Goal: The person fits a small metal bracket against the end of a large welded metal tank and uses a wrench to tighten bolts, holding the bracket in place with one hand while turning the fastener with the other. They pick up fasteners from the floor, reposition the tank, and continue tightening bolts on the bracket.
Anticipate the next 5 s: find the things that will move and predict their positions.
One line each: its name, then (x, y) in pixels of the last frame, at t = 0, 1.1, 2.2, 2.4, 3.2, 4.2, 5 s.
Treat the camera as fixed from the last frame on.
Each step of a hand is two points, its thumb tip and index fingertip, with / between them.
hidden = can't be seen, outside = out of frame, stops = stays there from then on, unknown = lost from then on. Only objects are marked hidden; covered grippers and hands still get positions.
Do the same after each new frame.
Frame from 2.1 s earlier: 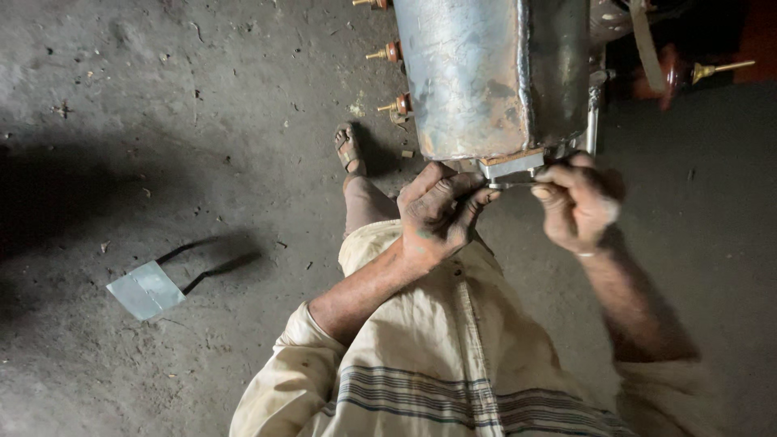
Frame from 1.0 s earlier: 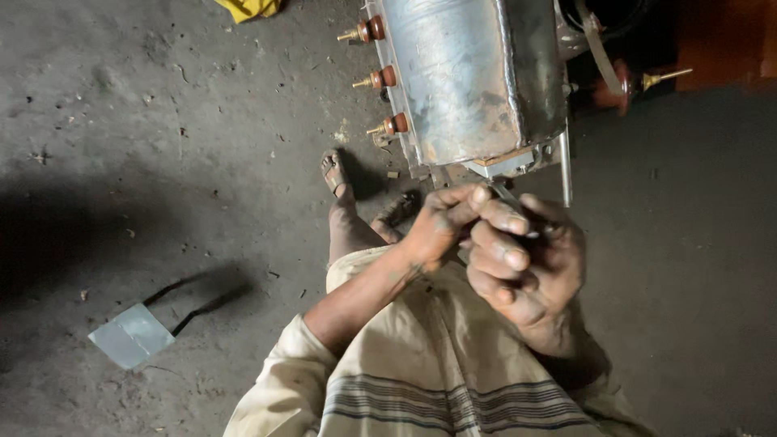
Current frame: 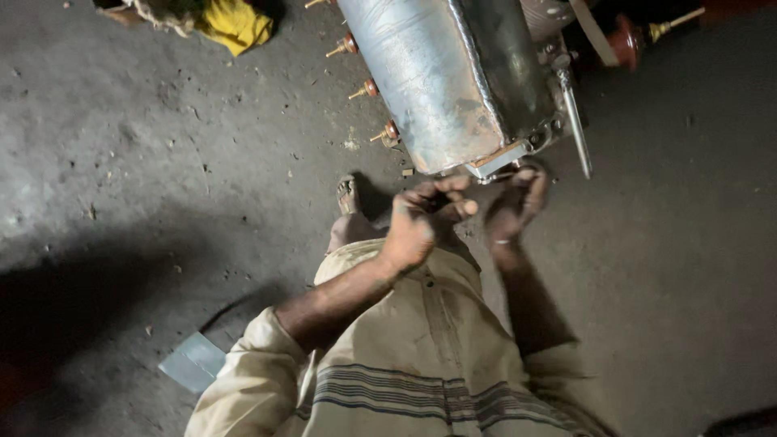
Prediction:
small steel wrench: (504, 175) hidden (479, 185) (478, 198) (469, 198) hidden (484, 175)
left hand: (468, 207)/(466, 190) (462, 211)/(478, 199) (465, 215)/(477, 187) (445, 213)/(461, 195) (397, 232)/(412, 229) (351, 203)/(360, 203) (337, 198)/(348, 196)
right hand: (529, 174)/(519, 162) (583, 139)/(562, 137) (452, 204)/(461, 182) (438, 230)/(460, 210) (487, 195)/(496, 187) (498, 188)/(501, 177) (544, 141)/(549, 131)

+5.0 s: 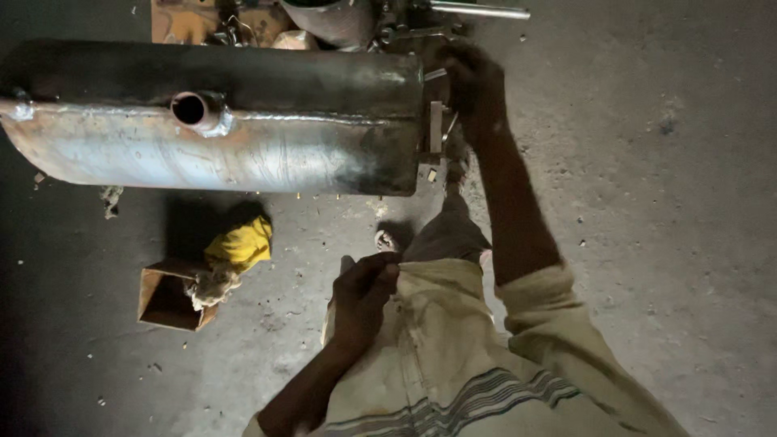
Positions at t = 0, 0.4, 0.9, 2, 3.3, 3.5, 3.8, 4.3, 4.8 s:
small steel wrench: (450, 126) (432, 155) (414, 167) hidden (443, 119) (425, 139) (444, 174) (438, 131) (442, 179)
left hand: (393, 270)/(398, 258) (406, 256)/(407, 241) (462, 228)/(424, 165) (424, 245)/(411, 199) (415, 270)/(407, 235) (409, 278)/(400, 243) (413, 283)/(407, 250) (407, 279)/(401, 250) (418, 279)/(416, 252)
right hand: (448, 58)/(443, 47) (447, 141)/(433, 143) (431, 144)/(420, 142) (493, 43)/(479, 7) outside (433, 100)/(428, 95) (436, 209)/(459, 187) (437, 46)/(434, 41) (428, 217)/(447, 192)

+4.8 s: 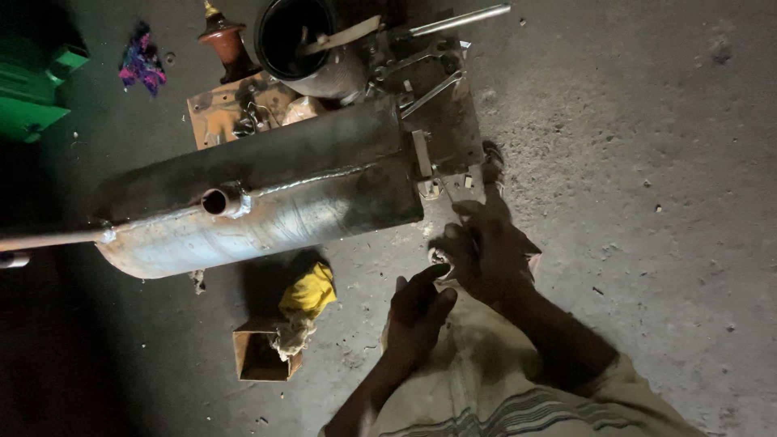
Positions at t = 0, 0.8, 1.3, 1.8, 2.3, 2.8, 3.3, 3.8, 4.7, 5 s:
small steel wrench: (448, 195) (436, 174) (430, 172) (420, 184) (437, 190) (440, 182) (442, 174) (438, 182) (410, 172) (418, 185)
left hand: (452, 295)/(445, 270) (458, 282)/(450, 263) (461, 285)/(453, 266) (471, 284)/(463, 264) (446, 279)/(442, 258) (450, 272)/(444, 252) (450, 272)/(443, 256) (455, 274)/(449, 254) (417, 254)/(406, 233) (410, 263)/(400, 244)
right hand: (444, 234)/(457, 206) (424, 121)/(414, 126) (425, 136)/(422, 128) (428, 136)/(422, 138) (447, 232)/(453, 201) (454, 151)/(449, 133) (440, 99)/(434, 106) (441, 206)/(451, 185) (406, 147)/(398, 143) (429, 160)/(423, 156)

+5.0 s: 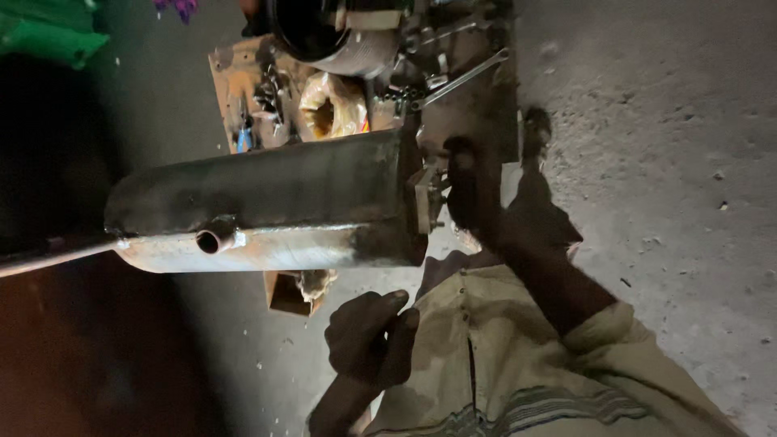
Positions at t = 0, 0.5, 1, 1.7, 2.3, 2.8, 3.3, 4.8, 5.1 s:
small steel wrench: (442, 185) (457, 193) (442, 200) (472, 128) (466, 143) (520, 195) hidden hidden hidden
left hand: (410, 307)/(399, 294) (393, 310)/(385, 299) (434, 307)/(433, 291) (475, 278)/(476, 258) (458, 230)/(467, 211) (549, 235)/(542, 217) (533, 232)/(527, 240) (449, 276)/(459, 279) (477, 239)/(486, 246)
right hand: (457, 159)/(452, 152) (468, 234)/(477, 205) (468, 187)/(475, 169) outside (476, 53)/(459, 58) (507, 157)/(499, 172) (511, 210)/(510, 195) (468, 230)/(460, 224) (507, 225)/(513, 190)

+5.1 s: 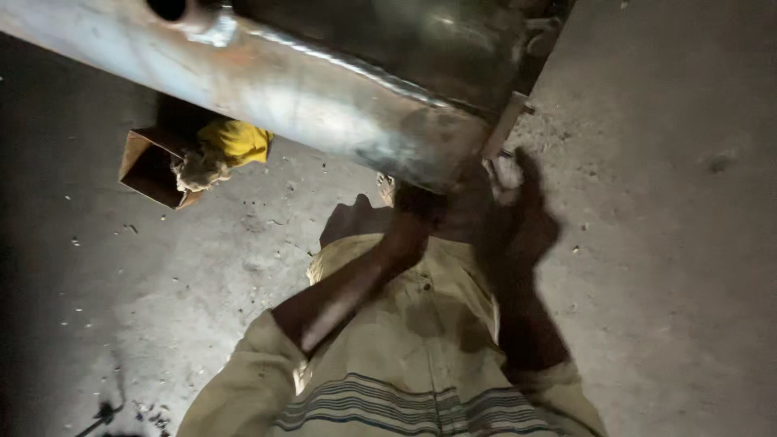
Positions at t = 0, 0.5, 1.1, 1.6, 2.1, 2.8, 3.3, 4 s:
left hand: (443, 194)/(447, 205) (451, 202)/(463, 197) (433, 202)/(442, 203) (433, 199)/(441, 201) (435, 200)/(442, 201) (432, 195)/(441, 198) (424, 194)/(428, 200) (438, 195)/(441, 199)
right hand: (512, 188)/(524, 158) (473, 99)/(467, 92) outside (476, 179)/(487, 163) outside (564, 116)/(552, 105) (485, 77)/(475, 75) (590, 86)/(596, 46)

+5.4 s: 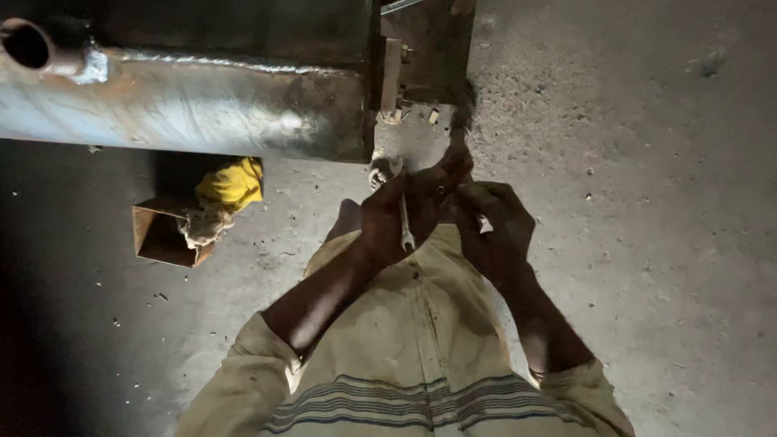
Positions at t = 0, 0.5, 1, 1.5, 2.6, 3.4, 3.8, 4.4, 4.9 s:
left hand: (407, 179)/(442, 177) (391, 189)/(418, 182) (376, 199)/(404, 217) (381, 193)/(409, 217) (381, 192)/(410, 212) (383, 193)/(408, 219) (380, 193)/(408, 216) (391, 197)/(408, 211) (376, 187)/(403, 195)
right hand: (459, 204)/(468, 189) (446, 171)/(447, 156) (414, 93)/(418, 73) (423, 95)/(419, 74) (423, 89)/(415, 75) (419, 91)/(421, 73) (429, 92)/(423, 76) (421, 75)/(418, 92) (465, 94)/(441, 94)

